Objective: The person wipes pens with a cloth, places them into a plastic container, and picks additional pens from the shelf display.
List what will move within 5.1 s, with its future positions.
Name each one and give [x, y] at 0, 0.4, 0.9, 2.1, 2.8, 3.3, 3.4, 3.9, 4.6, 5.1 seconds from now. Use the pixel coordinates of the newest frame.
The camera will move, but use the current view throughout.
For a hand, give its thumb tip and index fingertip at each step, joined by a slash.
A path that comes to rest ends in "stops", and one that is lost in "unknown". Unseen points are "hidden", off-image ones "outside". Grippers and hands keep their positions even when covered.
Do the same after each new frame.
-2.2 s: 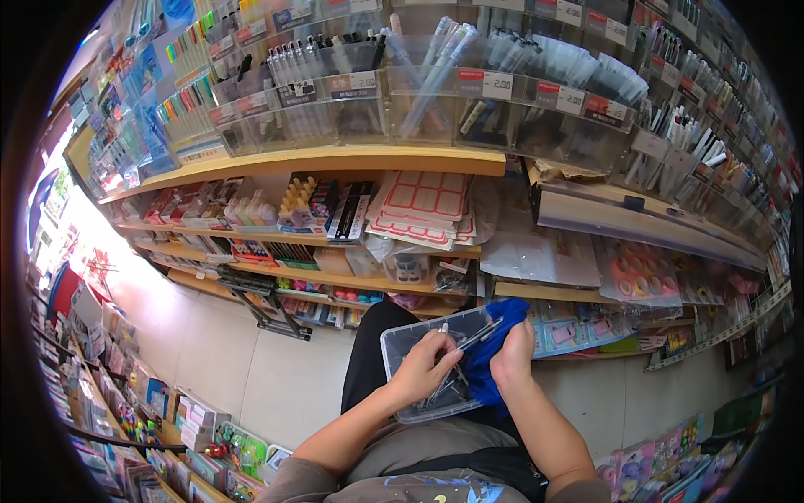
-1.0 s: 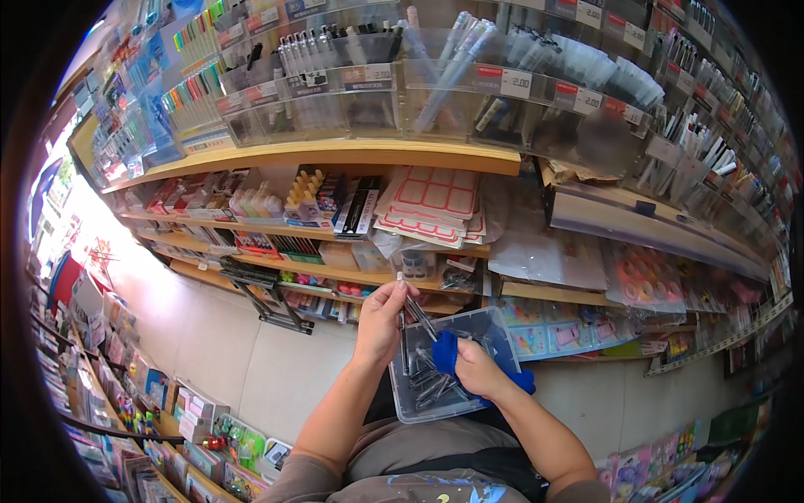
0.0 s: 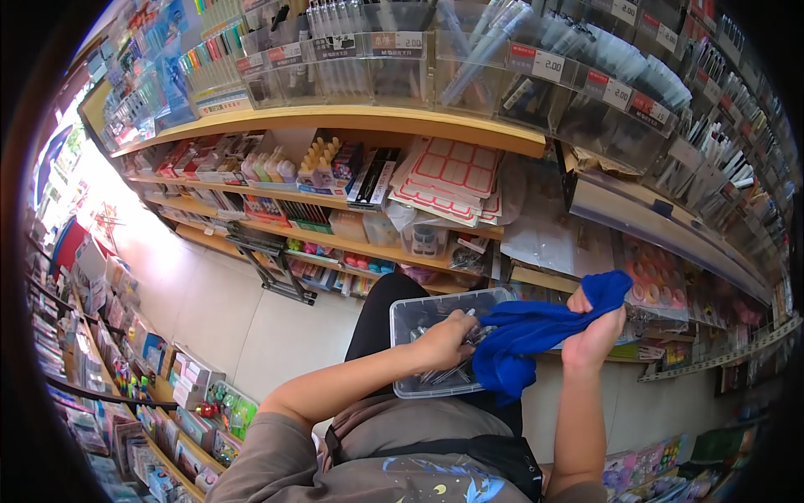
blue cloth: [534, 327] [560, 312] [579, 271] [573, 297] [577, 280] stops
bunch of clear black-ink pens: [450, 356] [464, 358] [470, 358] [461, 341] [457, 341] [459, 343] [457, 351] [440, 326] [387, 355] [418, 360]
left hand: [471, 349]/[476, 329] [462, 359]/[468, 337] [462, 360]/[466, 339] [452, 352]/[459, 344] [464, 353]/[469, 317] [447, 356]/[453, 337] [449, 356]/[452, 335] [458, 345]/[454, 322] [451, 346]/[447, 311] [456, 353]/[456, 324]
right hand: [622, 278]/[598, 297] [651, 243]/[632, 251] [591, 224]/[598, 221] [620, 240]/[613, 240] [626, 174]/[623, 170] [515, 280]/[513, 278] [475, 342]/[477, 338] [451, 351]/[444, 353] [463, 325]/[471, 304] [464, 322]/[468, 306]

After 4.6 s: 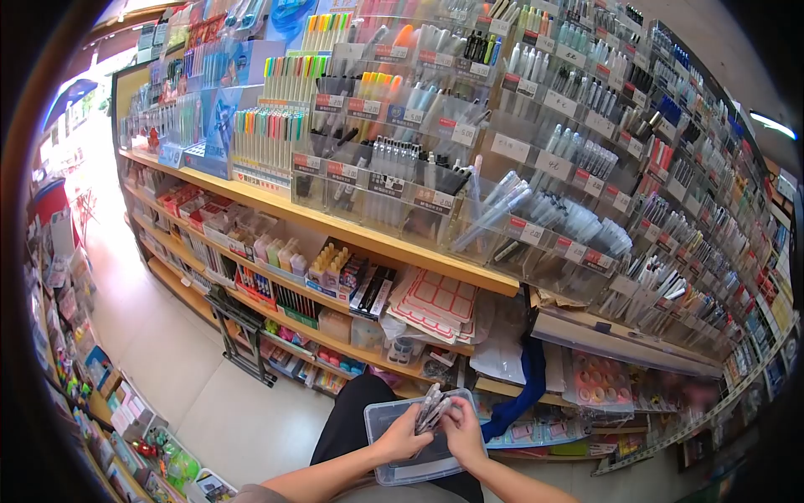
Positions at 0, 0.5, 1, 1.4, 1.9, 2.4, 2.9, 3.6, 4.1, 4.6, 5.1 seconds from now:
bunch of clear black-ink pens: [430, 412] [429, 418] [434, 431] [450, 414] [445, 410] [469, 401] [596, 199] [532, 72] [518, 98] [516, 115] [513, 126]
left hand: [433, 430]/[431, 404] [432, 439]/[432, 417] [446, 449]/[447, 430] [421, 409]/[438, 421] [424, 413]/[437, 412] [420, 412]/[448, 422] [439, 439]/[453, 449] [437, 436]/[445, 444] [438, 435]/[445, 444] [435, 440]/[443, 447] [437, 447]/[443, 454]
right hand: [440, 417]/[447, 401] [443, 414]/[446, 403] [424, 421]/[433, 407] [450, 396]/[465, 385] [439, 395]/[458, 382] [464, 386]/[475, 376] [597, 158]/[605, 159] [513, 40]/[517, 42] [494, 81]/[500, 82] [490, 101]/[509, 105] [522, 109]/[520, 105]

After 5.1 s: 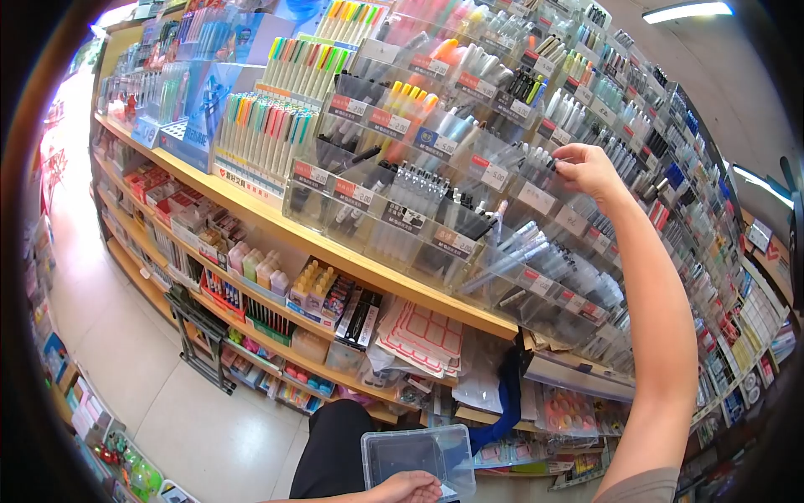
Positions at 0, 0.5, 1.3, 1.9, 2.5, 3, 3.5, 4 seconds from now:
left hand: [431, 479]/[437, 485] [428, 480]/[434, 487] [426, 479]/[431, 485] [424, 480]/[432, 484] [430, 461]/[435, 467] [415, 493]/[415, 481] [393, 491]/[405, 482] [417, 456]/[419, 441]
right hand: [557, 163]/[554, 156] [583, 156]/[580, 151] [580, 157]/[574, 147] [569, 170]/[557, 164] [541, 155]/[549, 156] [565, 146]/[566, 144] [574, 152]/[574, 146] [572, 150]/[568, 142]

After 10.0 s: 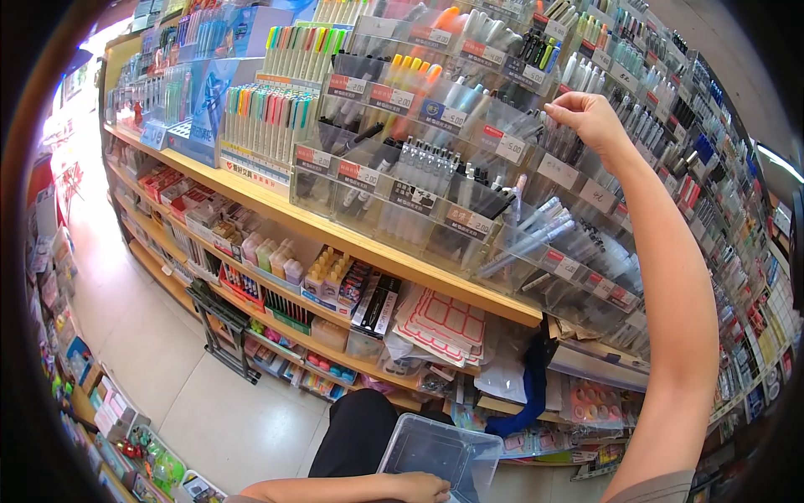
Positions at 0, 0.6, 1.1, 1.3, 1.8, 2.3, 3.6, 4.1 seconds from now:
blue cloth: [534, 395] [534, 395] [534, 395] [534, 395] [517, 422] [531, 411] stops
left hand: [449, 497]/[441, 494] outside/[442, 497] outside/[444, 496] [446, 500]/[450, 476] [447, 477]/[442, 466] [452, 482]/[447, 470] [447, 493]/[447, 478] [446, 493]/[446, 481]
right hand: [547, 107]/[550, 116] [617, 126]/[617, 129] [652, 305]/[646, 309] [630, 357]/[625, 361] [530, 376]/[533, 373] [660, 300]/[659, 301] [633, 257]/[646, 266] [645, 254]/[654, 263]

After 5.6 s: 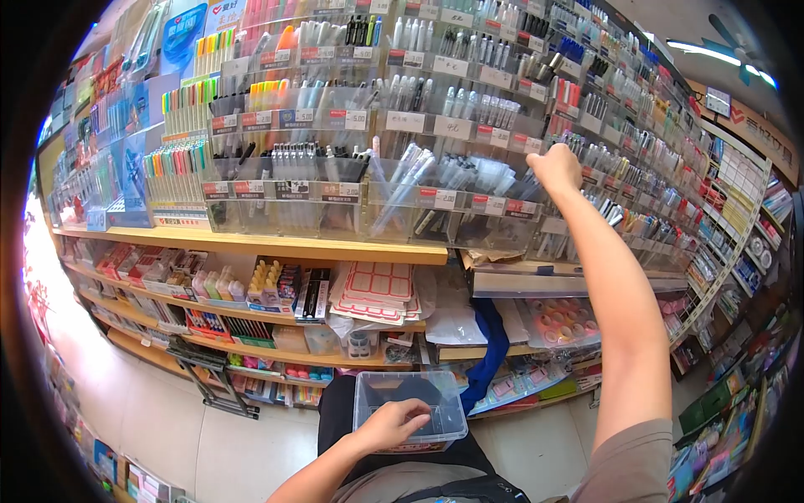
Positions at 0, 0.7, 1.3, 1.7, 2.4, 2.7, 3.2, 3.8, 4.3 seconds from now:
blue cloth: [492, 352] [492, 352] [492, 352] [492, 352] [492, 352] [492, 352] [492, 352] [485, 362] [480, 334]
bunch of white-capped pens: [545, 186] [546, 165] [558, 141] [407, 403] [397, 412] [394, 413] [389, 417] [387, 416] [383, 407]
single white-capped pen: hidden hidden hidden hidden [543, 190] [543, 170] [418, 389] [409, 386] [406, 378]
left hand: [428, 418]/[428, 411] [431, 420]/[429, 414] [419, 398]/[424, 397] [424, 409]/[421, 389] [414, 417]/[411, 415] [410, 418]/[406, 416] [408, 415]/[415, 416] [407, 416]/[402, 412] [402, 408]/[398, 404]
right hand: [534, 158]/[549, 163] [559, 126]/[568, 133] [581, 90]/[584, 102] [390, 363]/[395, 361] [543, 178]/[551, 189] [573, 142]/[575, 153] [420, 355]/[424, 361] [482, 329]/[493, 317] [515, 305]/[506, 302]

